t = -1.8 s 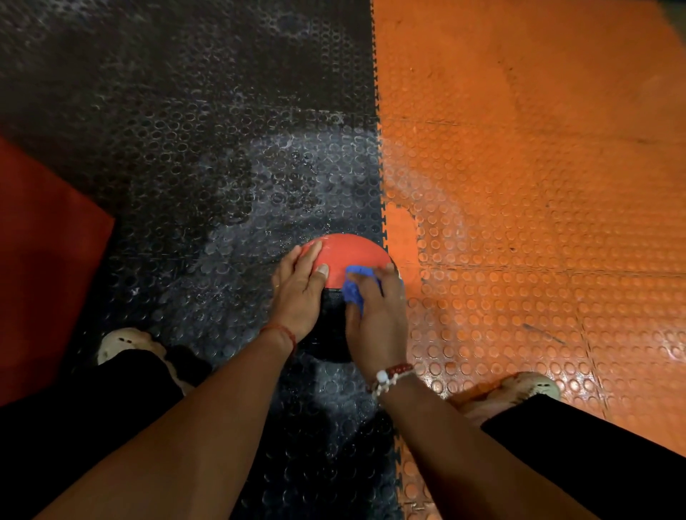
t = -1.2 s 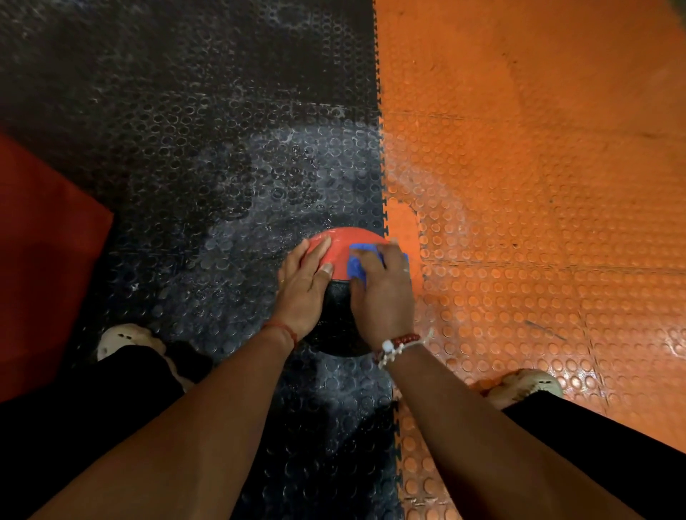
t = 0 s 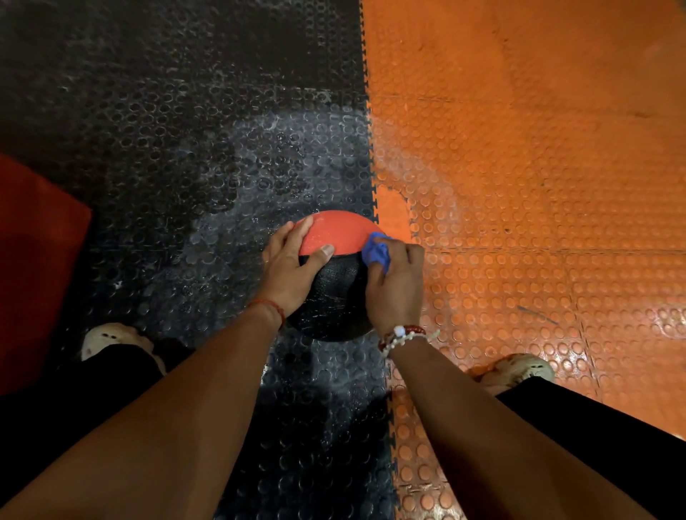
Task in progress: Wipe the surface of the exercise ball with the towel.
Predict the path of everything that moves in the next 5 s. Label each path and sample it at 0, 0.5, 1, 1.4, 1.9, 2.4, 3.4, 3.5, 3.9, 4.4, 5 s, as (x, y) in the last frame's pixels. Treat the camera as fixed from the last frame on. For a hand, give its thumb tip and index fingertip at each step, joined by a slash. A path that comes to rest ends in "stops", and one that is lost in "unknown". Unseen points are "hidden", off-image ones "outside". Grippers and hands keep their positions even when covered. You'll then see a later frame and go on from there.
red and black exercise ball: (331, 276) (333, 271) (334, 268) (335, 269) (328, 268) (331, 271) (323, 297) (322, 295) (326, 292) stops
small blue towel: (375, 250) (365, 257) (373, 268) (402, 269) (400, 250) (404, 267) (345, 257) (350, 240) (348, 245) (351, 256) (369, 261)
left hand: (326, 247)/(310, 216) (319, 237)/(317, 215) (318, 232)/(317, 211) (327, 236)/(320, 212) (327, 238)/(304, 206) (315, 251)/(278, 239) (311, 264)/(287, 240) (310, 259)/(288, 236) (317, 252)/(303, 229) stops
right hand: (379, 261)/(379, 242) (363, 267)/(361, 245) (368, 283)/(367, 259) (404, 274)/(406, 268) (402, 249)/(403, 243) (396, 253)/(397, 263) (348, 266)/(343, 248) (357, 245)/(351, 230) (352, 250)/(349, 234) (353, 267)/(349, 249) (373, 269)/(372, 249)

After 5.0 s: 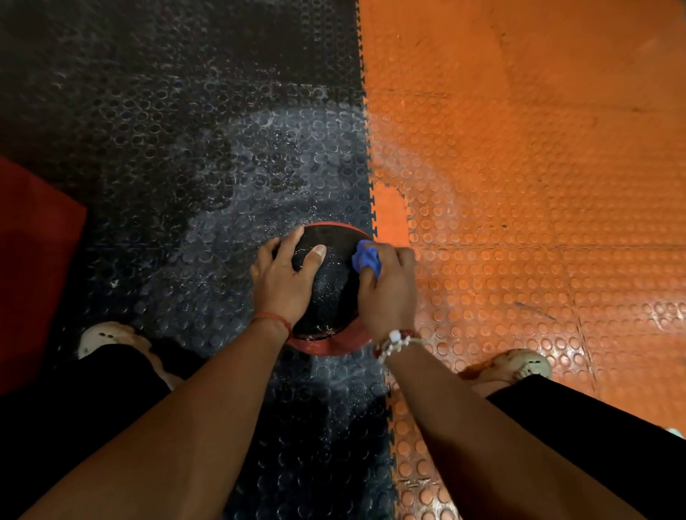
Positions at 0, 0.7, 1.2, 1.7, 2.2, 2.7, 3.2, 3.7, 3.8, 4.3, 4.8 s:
red and black exercise ball: (326, 288) (327, 289) (324, 289) (324, 286) (324, 285) (323, 283) (326, 284) (325, 284) (324, 285) (327, 288) (319, 270)
small blue towel: (366, 257) (373, 239) (392, 262) (385, 268) (371, 270) (370, 277) (379, 290) (394, 282) (378, 286) (403, 265) (359, 243)
left hand: (317, 247)/(300, 226) (319, 248)/(305, 227) (312, 248)/(297, 227) (312, 243)/(297, 225) (305, 239)/(292, 223) (305, 237)/(291, 221) (311, 236)/(297, 220) (310, 238)/(296, 221) (308, 237)/(294, 221) (320, 275)/(298, 245) (305, 244)/(288, 215)
right hand: (370, 265)/(369, 246) (377, 245)/(376, 230) (395, 267)/(395, 259) (389, 273)/(391, 260) (373, 278)/(372, 258) (366, 288)/(369, 267) (376, 298)/(379, 279) (396, 288)/(398, 280) (378, 296)/(381, 278) (400, 265)/(396, 268) (352, 253)/(356, 223)

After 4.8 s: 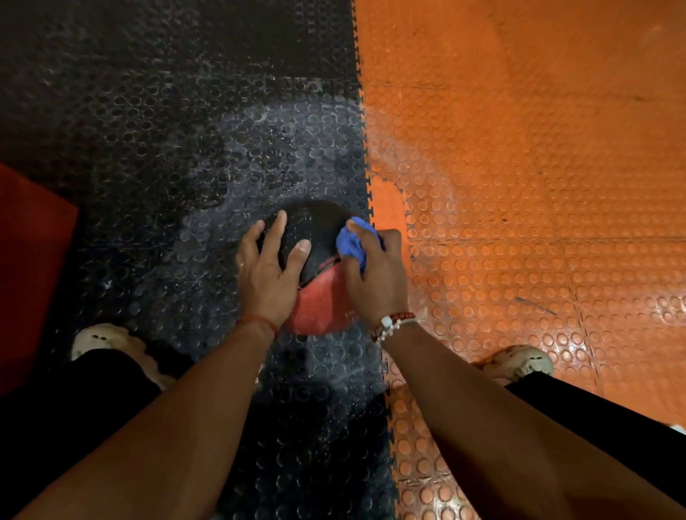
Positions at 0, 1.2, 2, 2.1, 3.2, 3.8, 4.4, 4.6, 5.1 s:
red and black exercise ball: (314, 268) (313, 256) (312, 257) (312, 258) (310, 258) stops
small blue towel: (355, 240) (355, 222) (342, 250) (332, 241) (332, 258) (342, 252) (353, 258) (364, 239) (358, 245)
left hand: (299, 241)/(282, 213) (290, 216)/(281, 196) (289, 217)/(285, 197) (287, 219)/(284, 199) (286, 221)/(283, 200) (284, 222)/(282, 202) (282, 220)/(280, 198) (283, 219)/(281, 198) (283, 211)/(282, 194)
right hand: (347, 251)/(351, 220) (361, 229)/(360, 211) (338, 264)/(336, 235) (328, 251)/(325, 226) (323, 271)/(325, 243) (339, 265)/(340, 237) (349, 268)/(354, 242) (367, 240)/(369, 227) (359, 252)/(363, 232)

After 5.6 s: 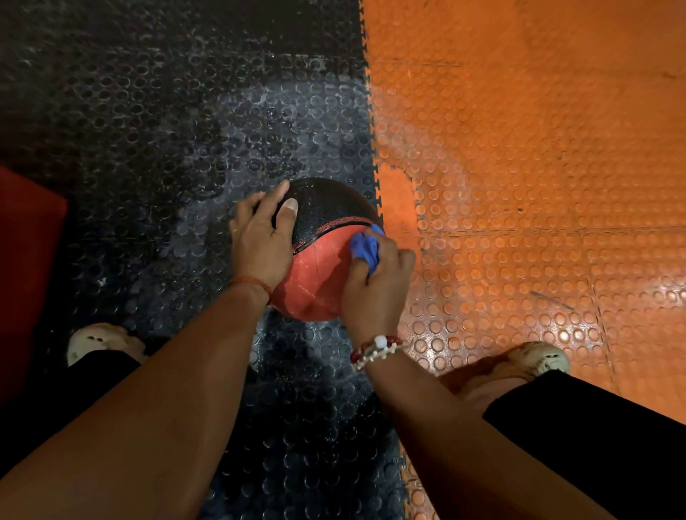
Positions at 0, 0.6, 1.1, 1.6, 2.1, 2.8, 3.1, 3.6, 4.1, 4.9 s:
red and black exercise ball: (315, 250) (316, 256) (315, 276) (315, 276) (315, 272) (317, 270) (317, 265) (317, 261) stops
small blue towel: (366, 247) (398, 256) (389, 249) (373, 221) (354, 209) (374, 213) (338, 246) (353, 255) (369, 257) (342, 246)
left hand: (287, 201)/(285, 182) (271, 227)/(251, 220) (291, 230)/(257, 210) (284, 234)/(269, 213) (288, 225)/(273, 206) (293, 220)/(277, 205) (286, 211)/(270, 200) (285, 203)/(269, 197) (282, 200)/(267, 195) (289, 201)/(266, 193)
right hand: (364, 258)/(370, 235) (395, 247)/(391, 247) (385, 250)/(388, 245) (378, 225)/(378, 211) (362, 213)/(358, 198) (380, 215)/(380, 203) (337, 259)/(336, 229) (351, 268)/(351, 236) (369, 269)/(371, 245) (341, 262)/(338, 228)

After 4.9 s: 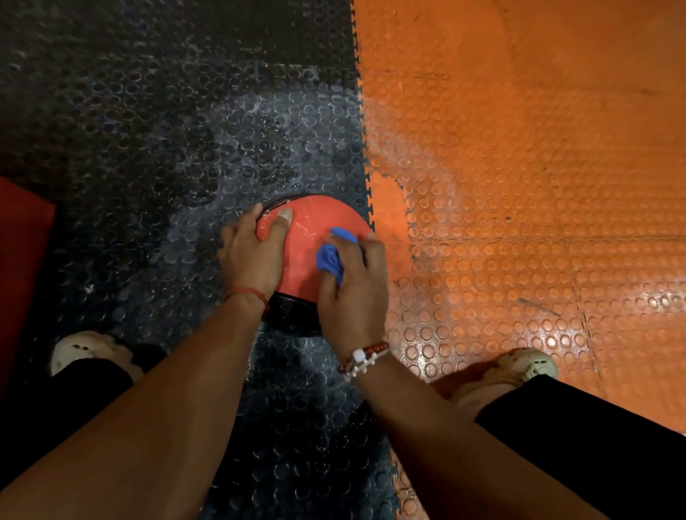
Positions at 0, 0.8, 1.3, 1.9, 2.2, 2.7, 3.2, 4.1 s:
small blue towel: (333, 253) (375, 236) (353, 254) (354, 248) (388, 251) (382, 235) (376, 226) (378, 269)
left hand: (281, 209)/(258, 201) (276, 208)/(253, 202) (287, 195)/(262, 193) (276, 191)/(264, 201) (275, 189)/(262, 198) (272, 205)/(255, 201) (265, 217)/(250, 206) (264, 212)/(254, 201)
right hand: (333, 269)/(330, 236) (377, 240)/(379, 229) (354, 268)/(353, 235) (354, 256)/(357, 230) (390, 247)/(389, 247) (383, 237)/(382, 235) (374, 225)/(374, 222) (381, 261)/(377, 263)

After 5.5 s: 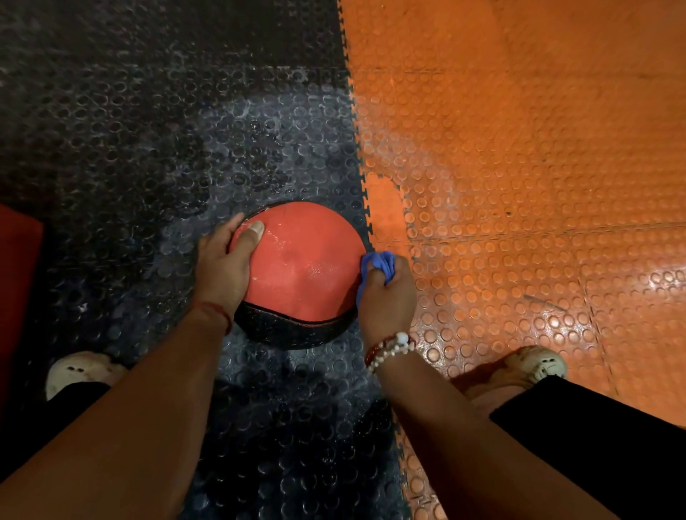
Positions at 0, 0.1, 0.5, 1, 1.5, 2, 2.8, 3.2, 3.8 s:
red and black exercise ball: (296, 274) (296, 275) (297, 274) (299, 274) (301, 274) (299, 262) (304, 300) (303, 293) (300, 281)
small blue towel: (376, 269) (380, 255) (380, 294) (379, 293) (384, 265) (382, 258) (389, 280) (348, 247) (357, 229)
left hand: (256, 222)/(246, 210) (257, 223)/(246, 211) (257, 221)/(247, 210) (261, 221)/(250, 209) (265, 218)/(252, 209) (257, 200)/(251, 200) (281, 253)/(253, 231) (283, 247)/(255, 224) (281, 220)/(258, 209)
right hand: (378, 261)/(375, 262) (381, 248)/(377, 250) (378, 286)/(374, 287) (377, 288)/(372, 293) (384, 253)/(375, 263) (382, 253)/(377, 254) (388, 277)/(385, 280) (351, 253)/(351, 231) (360, 234)/(363, 221)

